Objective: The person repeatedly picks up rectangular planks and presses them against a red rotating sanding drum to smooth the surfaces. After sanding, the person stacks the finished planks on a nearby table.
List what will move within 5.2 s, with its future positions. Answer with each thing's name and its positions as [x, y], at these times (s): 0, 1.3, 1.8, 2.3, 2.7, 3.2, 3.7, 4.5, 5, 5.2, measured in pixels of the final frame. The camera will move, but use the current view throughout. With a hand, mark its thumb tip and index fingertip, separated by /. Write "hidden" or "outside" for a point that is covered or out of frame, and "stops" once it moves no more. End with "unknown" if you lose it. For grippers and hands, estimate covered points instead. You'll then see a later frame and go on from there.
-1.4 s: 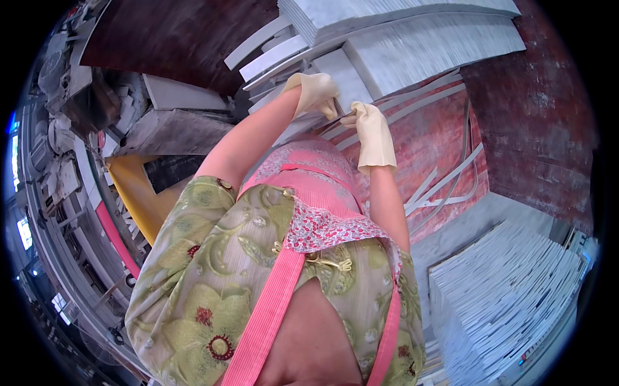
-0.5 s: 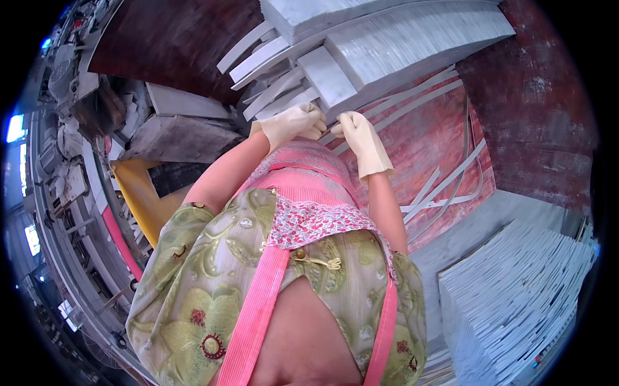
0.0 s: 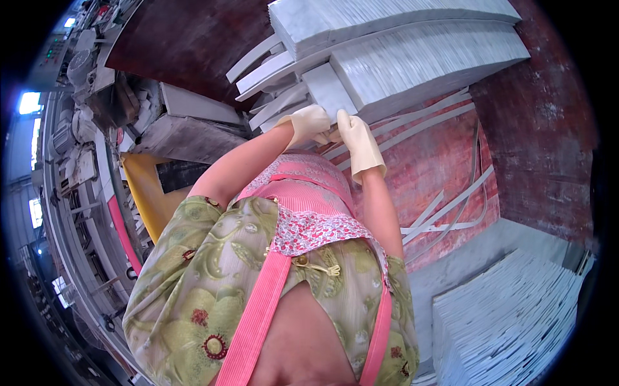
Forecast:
left hand: [318, 135]/[316, 134] [289, 138]/[292, 145] [278, 134]/[287, 135] [260, 132]/[268, 132] [252, 130]/[260, 130] [245, 126]/[254, 128] [235, 132]/[244, 133] [174, 191]/[180, 187] [130, 224]/[128, 223] [134, 220]/[131, 221]
right hand: [342, 114]/[335, 130] [380, 119]/[376, 132] [354, 124]/[381, 136] [351, 119]/[374, 131] [352, 118]/[372, 132] [347, 119]/[360, 129] [332, 113]/[338, 95] [355, 93]/[346, 79] [254, 95]/[264, 98] [156, 147]/[158, 139]

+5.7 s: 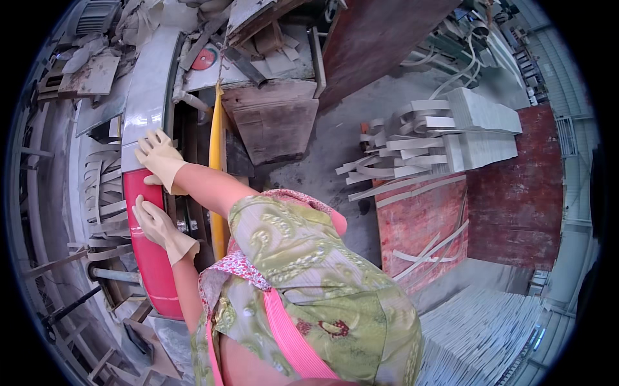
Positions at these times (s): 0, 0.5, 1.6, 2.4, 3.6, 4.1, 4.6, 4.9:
bunch of white marble tiles: [137, 156] [132, 155] [146, 149] [130, 167] [141, 133] [138, 135] stops
white marble tile: hidden hidden hidden hidden hidden [157, 81] [145, 116] hidden
left hand: [145, 201]/[141, 195] [130, 178]/[133, 178] [140, 144]/[143, 156] [123, 160]/[130, 167] [141, 119]/[135, 140] [143, 123]/[130, 142] stops
right hand: [148, 178]/[141, 148] [143, 169]/[142, 160] [152, 129]/[146, 111] [145, 132]/[143, 111] [152, 88]/[161, 91] [166, 90]/[160, 69] [149, 98]/[156, 109] [152, 97]/[151, 85]

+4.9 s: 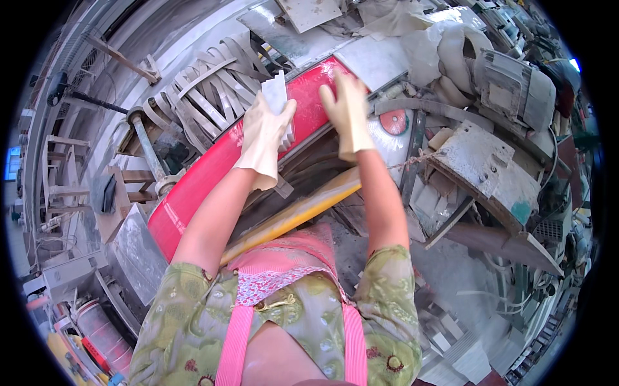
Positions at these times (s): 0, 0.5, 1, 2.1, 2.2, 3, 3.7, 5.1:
bunch of white marble tiles: [278, 104] [275, 109] [265, 88] [241, 155] [241, 153] [234, 154] [230, 151] [269, 151]
left hand: [293, 103]/[265, 101] [289, 106]/[262, 101] [269, 88]/[269, 89] [250, 177]/[201, 169] [249, 176]/[199, 169] [236, 175]/[198, 164] [238, 167]/[214, 149] [270, 147]/[277, 138]
right hand: [322, 88]/[333, 73] [362, 59]/[364, 65] [265, 136]/[272, 118] [271, 108]/[259, 108] [266, 109]/[255, 110] [264, 110]/[243, 115] [248, 126]/[239, 118] [354, 338]/[352, 329]

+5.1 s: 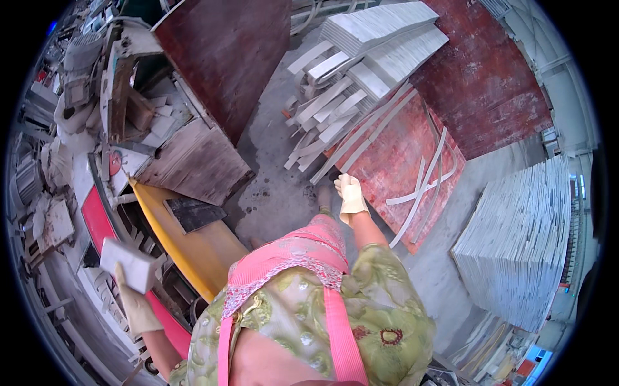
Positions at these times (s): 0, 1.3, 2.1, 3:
bunch of white marble tiles: [128, 264] [362, 78] [368, 77] [377, 84]
left hand: [118, 264]/[124, 257] [362, 77]/[359, 87] [368, 74]/[362, 90] [365, 82]/[366, 87]
right hand: [344, 172]/[339, 174] [405, 163]/[394, 168] [365, 95]/[371, 66] [382, 108]/[387, 79]

